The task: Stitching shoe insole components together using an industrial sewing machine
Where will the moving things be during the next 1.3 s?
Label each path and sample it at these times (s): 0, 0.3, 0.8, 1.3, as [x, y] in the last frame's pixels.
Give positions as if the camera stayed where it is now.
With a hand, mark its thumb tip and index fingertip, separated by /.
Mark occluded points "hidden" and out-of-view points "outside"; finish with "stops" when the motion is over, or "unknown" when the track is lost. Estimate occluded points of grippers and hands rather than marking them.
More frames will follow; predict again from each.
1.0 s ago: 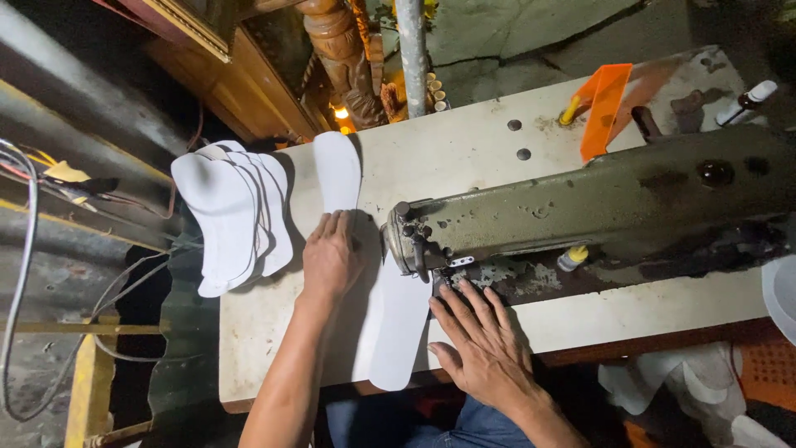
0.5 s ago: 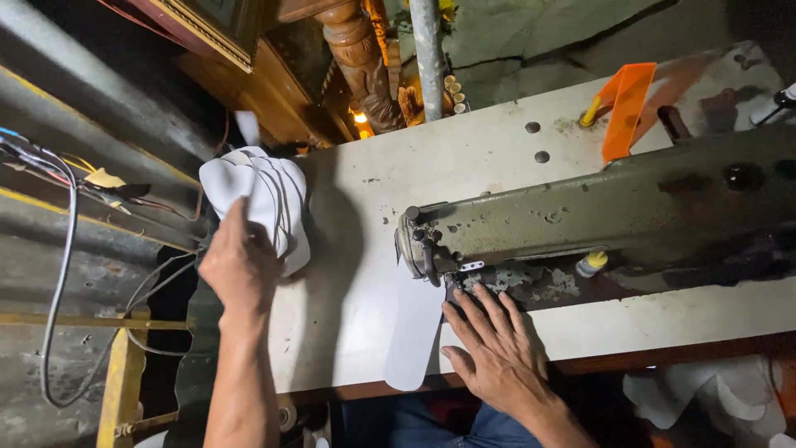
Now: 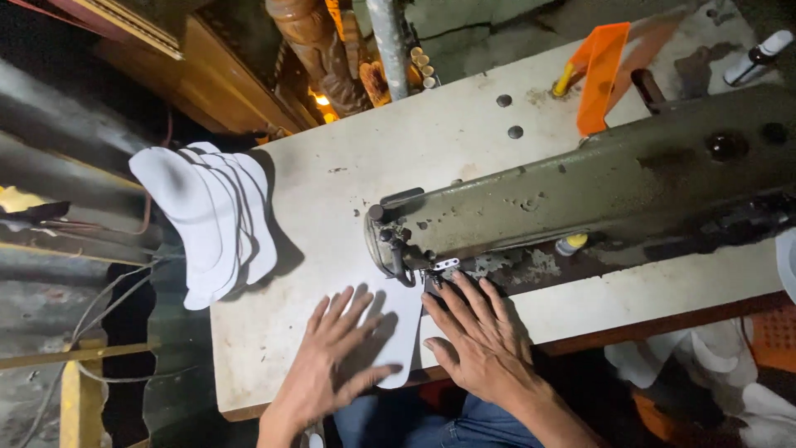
left hand: [395, 371]/[384, 307] [398, 394]/[390, 332] stops
right hand: [428, 342]/[423, 294] [427, 341]/[423, 293] [433, 354]/[431, 308] outside

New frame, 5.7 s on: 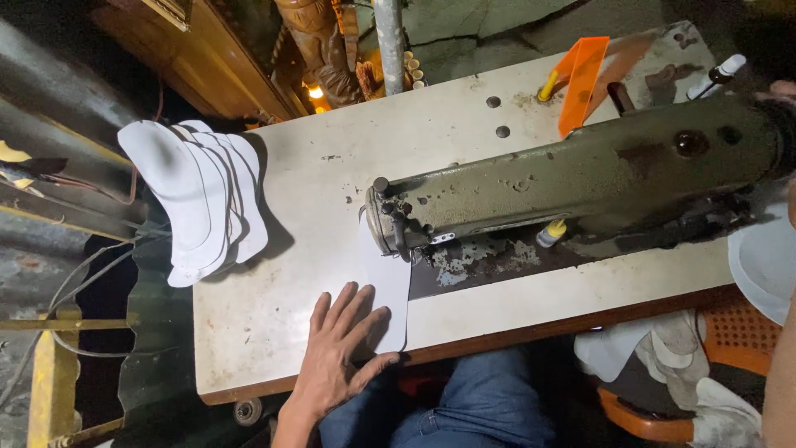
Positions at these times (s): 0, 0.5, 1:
left hand: [397, 357]/[385, 309] [403, 354]/[388, 306] [413, 351]/[394, 304]

